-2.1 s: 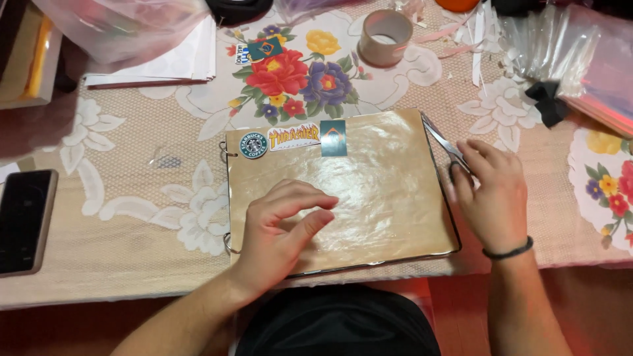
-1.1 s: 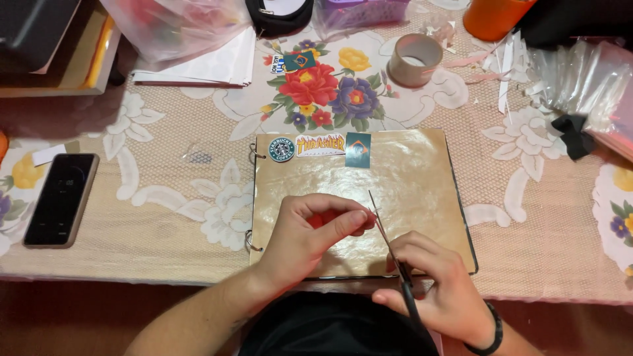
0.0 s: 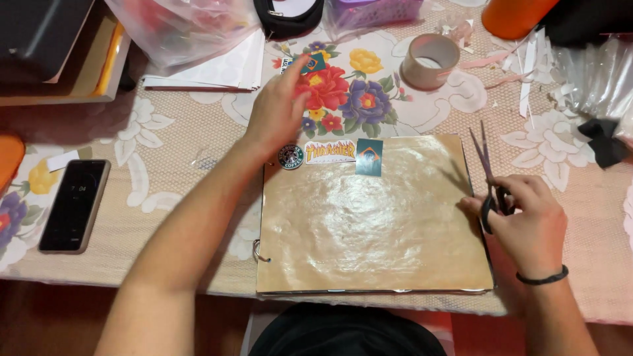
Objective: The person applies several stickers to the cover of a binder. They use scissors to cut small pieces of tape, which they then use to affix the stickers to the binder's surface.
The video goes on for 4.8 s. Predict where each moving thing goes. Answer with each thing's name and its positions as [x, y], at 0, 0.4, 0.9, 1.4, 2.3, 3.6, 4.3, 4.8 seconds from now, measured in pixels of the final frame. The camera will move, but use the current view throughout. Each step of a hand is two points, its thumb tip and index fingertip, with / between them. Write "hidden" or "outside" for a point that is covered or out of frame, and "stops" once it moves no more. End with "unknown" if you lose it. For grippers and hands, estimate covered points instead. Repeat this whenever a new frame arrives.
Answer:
green Brazil flag sticker: [313, 63] [313, 63] [310, 65] [326, 91] [366, 211] [409, 147] [390, 150] [390, 148]
left hand: [307, 94]/[308, 56] [310, 78]/[302, 38] [311, 77]/[291, 31] [327, 102]/[321, 59] [357, 219]/[361, 217] [360, 170]/[367, 150] [361, 196]/[376, 173] [360, 195]/[373, 174]
right hand: [465, 202]/[491, 185] [479, 198]/[507, 173] [496, 203]/[504, 180] [461, 173]/[470, 149] [391, 232]/[380, 227] [418, 149]/[426, 134] [402, 153]/[409, 142] [400, 155]/[409, 142]

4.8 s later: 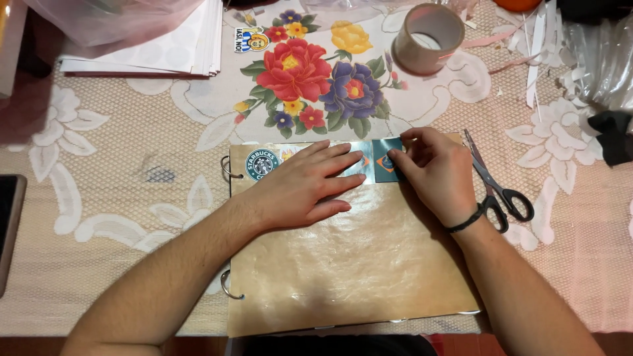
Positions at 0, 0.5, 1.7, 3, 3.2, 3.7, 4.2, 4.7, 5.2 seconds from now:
green Brazil flag sticker: [362, 161] [362, 161] [362, 161] [362, 161] [362, 161] [362, 161] [362, 161] [362, 161] [354, 146]
green Brazil flag sticker: [389, 159] [387, 160] [411, 145] [393, 158] stops
left hand: [350, 208]/[364, 180] [349, 208]/[366, 178] [346, 207]/[360, 180] [347, 207]/[362, 180] [347, 206]/[362, 179] [347, 207]/[362, 180] [347, 207]/[362, 180] [348, 207]/[363, 180] [351, 209]/[360, 149]
right hand: [394, 153]/[404, 137] [392, 162]/[402, 127] [432, 147]/[438, 104] [392, 141]/[390, 135] [390, 145]/[389, 137] [388, 146]/[390, 139] [392, 145]/[394, 141] [383, 169]/[394, 128] [388, 144]/[396, 130]

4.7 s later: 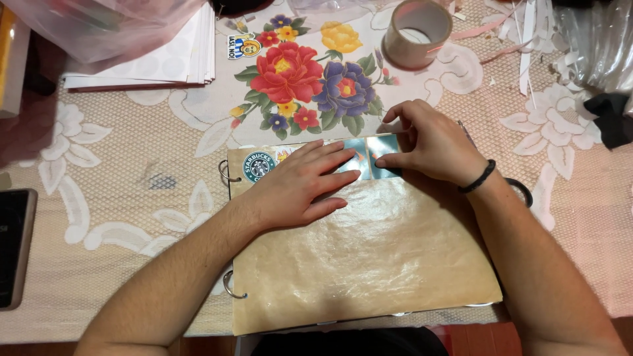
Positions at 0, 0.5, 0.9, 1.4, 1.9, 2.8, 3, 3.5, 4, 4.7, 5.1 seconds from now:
green Brazil flag sticker: [357, 158] [350, 144] [361, 158] [362, 156] [345, 162] [347, 164] [348, 168] [345, 177] [343, 180] [344, 178] [339, 159]
left hand: [346, 204]/[359, 176] [349, 206]/[354, 146] [345, 200]/[358, 156] [319, 152]/[335, 135] [336, 166]/[338, 160] [333, 166]/[335, 158] [333, 169]/[337, 161] [332, 177]/[335, 171] [333, 181]/[330, 176] [334, 181]/[334, 173] [330, 169]/[327, 147]
right hand: [379, 165]/[388, 123] [382, 139]/[389, 125] [362, 169]/[363, 134] [384, 160]/[388, 168] [369, 163]/[362, 160] [424, 105]/[409, 111] [460, 69]/[478, 77] outside [468, 62]/[471, 58] [461, 130]/[465, 123] [437, 150]/[435, 132]

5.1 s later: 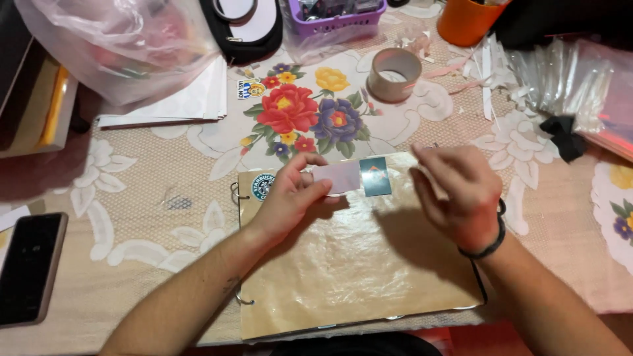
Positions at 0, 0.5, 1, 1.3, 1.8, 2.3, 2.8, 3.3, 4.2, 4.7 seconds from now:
green Brazil flag sticker: [337, 177] [341, 179] [342, 184] [343, 187] [364, 177] [348, 178] stops
left hand: [330, 184]/[327, 166] [337, 193]/[344, 169] [345, 194]/[344, 174] [343, 195]/[344, 175] [346, 200]/[371, 175] [340, 195]/[335, 161] [344, 198]/[342, 170] [343, 197]/[342, 169] [342, 196]/[344, 177] [341, 197]/[344, 179]
right hand: [417, 165]/[414, 149] [344, 215]/[356, 190] [355, 220]/[350, 185] [377, 212]/[372, 187] [374, 173]/[371, 166] [352, 163]/[349, 159] [352, 165]/[348, 157] [354, 165]/[351, 159] [364, 139]/[371, 133] [413, 90]/[413, 85]

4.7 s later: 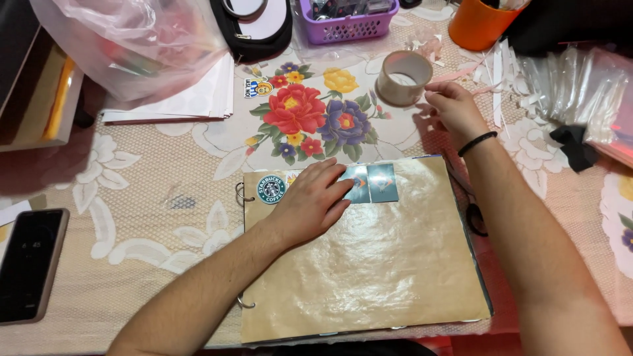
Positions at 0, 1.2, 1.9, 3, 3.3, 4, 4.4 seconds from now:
black-handled scissors: [465, 193] [465, 193] [465, 193] outside outside [431, 352] [412, 354]
small piece of clear tape: [425, 91] [387, 203] [382, 289] [437, 325] [425, 310] [419, 303] [412, 293]
left hand: [350, 202]/[353, 183] [370, 218]/[380, 204] [374, 291]/[377, 286] [423, 337]/[428, 323] [410, 315]/[415, 306] [403, 312]/[384, 279] [408, 300]/[373, 227]
right hand: [425, 94]/[425, 89] [410, 239]/[396, 193] [491, 213]/[503, 186] outside outside outside outside/[402, 355]

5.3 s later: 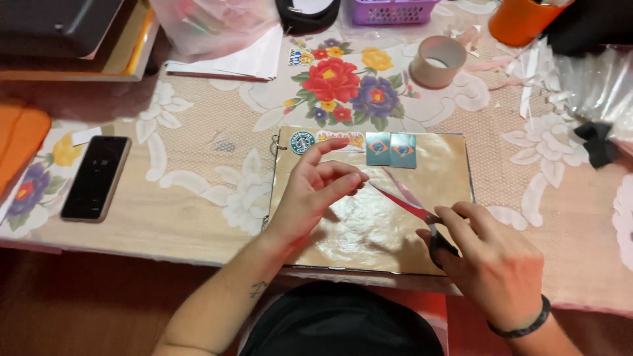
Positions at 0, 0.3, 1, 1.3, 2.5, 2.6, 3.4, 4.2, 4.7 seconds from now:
black-handled scissors: [421, 214] [421, 217] [414, 234] [491, 176] [501, 167] stops
small piece of clear tape: [366, 179] [372, 184] [383, 198] [364, 190] [337, 193] [339, 195] [333, 193] [348, 198] [350, 197]
left hand: [357, 178]/[349, 144] [366, 186]/[355, 145] [382, 196]/[373, 144] [363, 198]/[347, 147] [326, 204]/[318, 204] [326, 207]/[318, 204] [326, 205]/[319, 201] [341, 207]/[313, 138] [342, 201]/[317, 134]
right hand: [433, 225]/[438, 210] [442, 225]/[440, 210] [426, 251]/[422, 221] [492, 202]/[504, 173] [347, 212]/[344, 188] [348, 205]/[348, 191] [351, 194]/[345, 190] [370, 213]/[361, 177] [360, 200]/[359, 202]

